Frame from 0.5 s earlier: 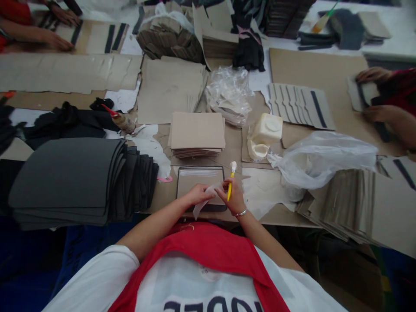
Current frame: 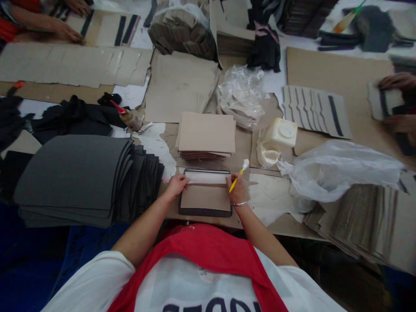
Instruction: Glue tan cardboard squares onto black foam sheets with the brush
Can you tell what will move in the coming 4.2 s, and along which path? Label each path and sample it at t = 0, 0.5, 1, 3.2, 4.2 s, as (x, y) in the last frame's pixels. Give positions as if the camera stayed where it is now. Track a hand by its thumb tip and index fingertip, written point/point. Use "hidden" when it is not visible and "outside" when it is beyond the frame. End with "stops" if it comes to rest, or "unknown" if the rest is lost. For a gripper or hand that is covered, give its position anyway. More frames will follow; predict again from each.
yellow glue brush: (237, 178) (232, 175) (239, 177) (241, 196) (259, 187)
black foam sheet: (70, 172) (70, 172) (70, 172) (203, 207) (208, 203)
left hand: (190, 178)/(188, 183) (187, 176)/(186, 181) (198, 181)/(196, 169) (173, 201)/(171, 201) (186, 190)/(183, 186)
right hand: (228, 178)/(232, 176) (224, 177)/(227, 173) (229, 180)/(230, 175) (237, 194)/(238, 191) (250, 183)/(253, 175)

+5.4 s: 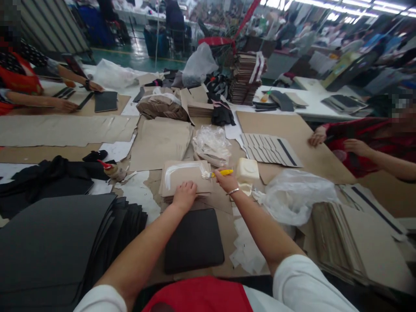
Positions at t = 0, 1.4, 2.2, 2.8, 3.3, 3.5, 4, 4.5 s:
yellow glue brush: hidden (241, 222) (219, 225) stops
tan cardboard square: (187, 177) (205, 216) (191, 231) stops
left hand: (195, 196)/(195, 189) (172, 229)/(173, 231) (168, 249)/(164, 262) (170, 249)/(165, 262) (169, 249)/(164, 261) (168, 249)/(163, 260) (168, 249)/(163, 260) (173, 245)/(172, 236)

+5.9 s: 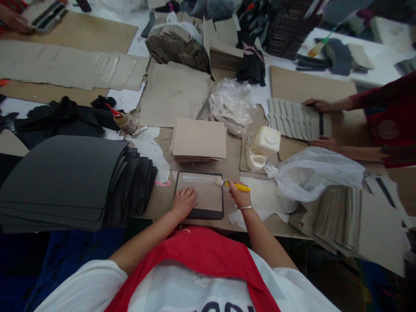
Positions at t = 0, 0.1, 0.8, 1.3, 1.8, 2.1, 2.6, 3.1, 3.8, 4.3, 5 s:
yellow glue brush: (235, 185) (233, 186) (255, 216) (250, 219) (256, 211) (250, 195) (228, 181) (227, 178) (219, 187) (231, 212) (231, 204)
white tape strip: hidden hidden hidden (243, 220) (251, 211) (219, 201) (200, 177) (201, 176) (203, 180) stops
white tape strip: hidden hidden hidden hidden hidden (225, 211) (213, 197) (213, 197) (213, 197) (211, 208) (206, 213)
left hand: (195, 202)/(196, 193) (193, 201)/(194, 193) (194, 202)/(192, 194) (193, 203)/(192, 194) (222, 216)/(223, 194) (209, 205)/(205, 206) (184, 177)/(182, 181) (183, 174)/(180, 178) (201, 196)/(202, 183) (181, 206)/(181, 195) (103, 198)/(83, 180)
right hand: (229, 181)/(228, 183) (227, 184)/(225, 179) (245, 215)/(248, 211) (244, 216)/(243, 215) (243, 211)/(248, 205) (237, 193)/(244, 191) (220, 181)/(222, 179) (219, 180)/(222, 176) (217, 191)/(213, 186) (224, 214)/(224, 207) (221, 206)/(223, 200)

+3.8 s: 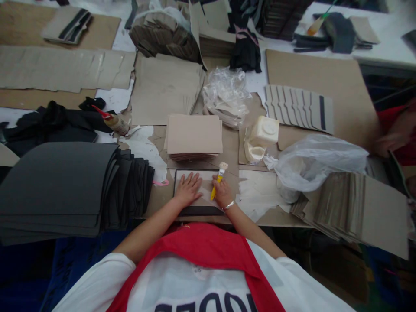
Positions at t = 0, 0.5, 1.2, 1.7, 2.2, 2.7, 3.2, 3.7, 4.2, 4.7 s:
yellow glue brush: (218, 183) (231, 207) (230, 199) (221, 196) (262, 198) (213, 191) (170, 172) (230, 191) (227, 191) (243, 179)
white tape strip: (205, 194) (207, 206) (202, 212) (206, 206) hidden hidden hidden hidden hidden hidden
black foam sheet: (55, 179) (55, 179) (55, 179) (55, 179) (60, 181) (78, 174) (100, 185) (200, 191) stops
left hand: (200, 193)/(200, 179) (180, 204)/(179, 193) (97, 204)/(73, 188) unknown
right hand: (216, 187)/(212, 182) (224, 209)/(224, 203) (220, 201)/(223, 195) (215, 204)/(216, 197) (251, 200)/(251, 195) (202, 199)/(200, 192) (157, 177)/(161, 172) (223, 194)/(224, 190) (220, 194)/(222, 190) (240, 176)/(237, 172)

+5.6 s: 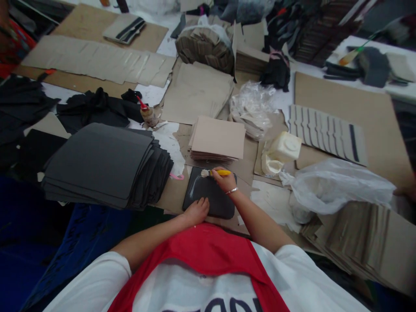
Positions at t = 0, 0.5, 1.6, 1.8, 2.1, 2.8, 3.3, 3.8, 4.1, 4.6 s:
yellow glue brush: (217, 172) (244, 207) (258, 130) (262, 155) (292, 166) (276, 181) (247, 197) (242, 193) stops
tan cardboard square: (218, 137) (218, 137) (218, 137) (218, 137) (220, 137) (230, 164) (214, 191) (212, 188) stops
left hand: (204, 211)/(210, 205) (205, 209)/(209, 206) (227, 159)/(229, 151) (227, 155)/(227, 149) (226, 156)/(226, 150) (214, 174)/(210, 167) (192, 194)/(188, 201) (190, 191)/(187, 198) stops
right hand: (213, 170)/(212, 172) (240, 203)/(239, 208) (255, 125)/(249, 131) (259, 148)/(255, 154) (290, 159)/(282, 155) (263, 176)/(269, 176) (239, 195)/(241, 195) (235, 192)/(237, 192) stops

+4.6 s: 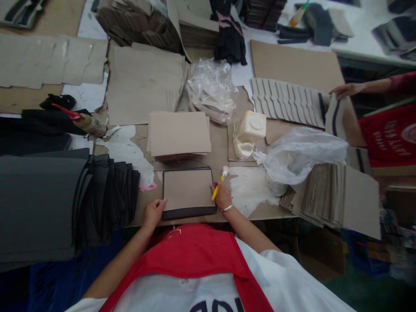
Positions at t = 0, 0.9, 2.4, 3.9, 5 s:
yellow glue brush: (219, 185) (217, 182) (246, 201) (227, 179) hidden
white tape strip: hidden hidden hidden (196, 186) (190, 173)
left hand: (166, 199)/(164, 208) (164, 199)/(159, 199) (183, 204)/(181, 194) (187, 193)/(184, 194) (169, 173)/(167, 177)
right hand: (212, 186)/(214, 184) (208, 187)/(213, 183) (239, 200)/(238, 194) (216, 179)/(220, 177) unknown

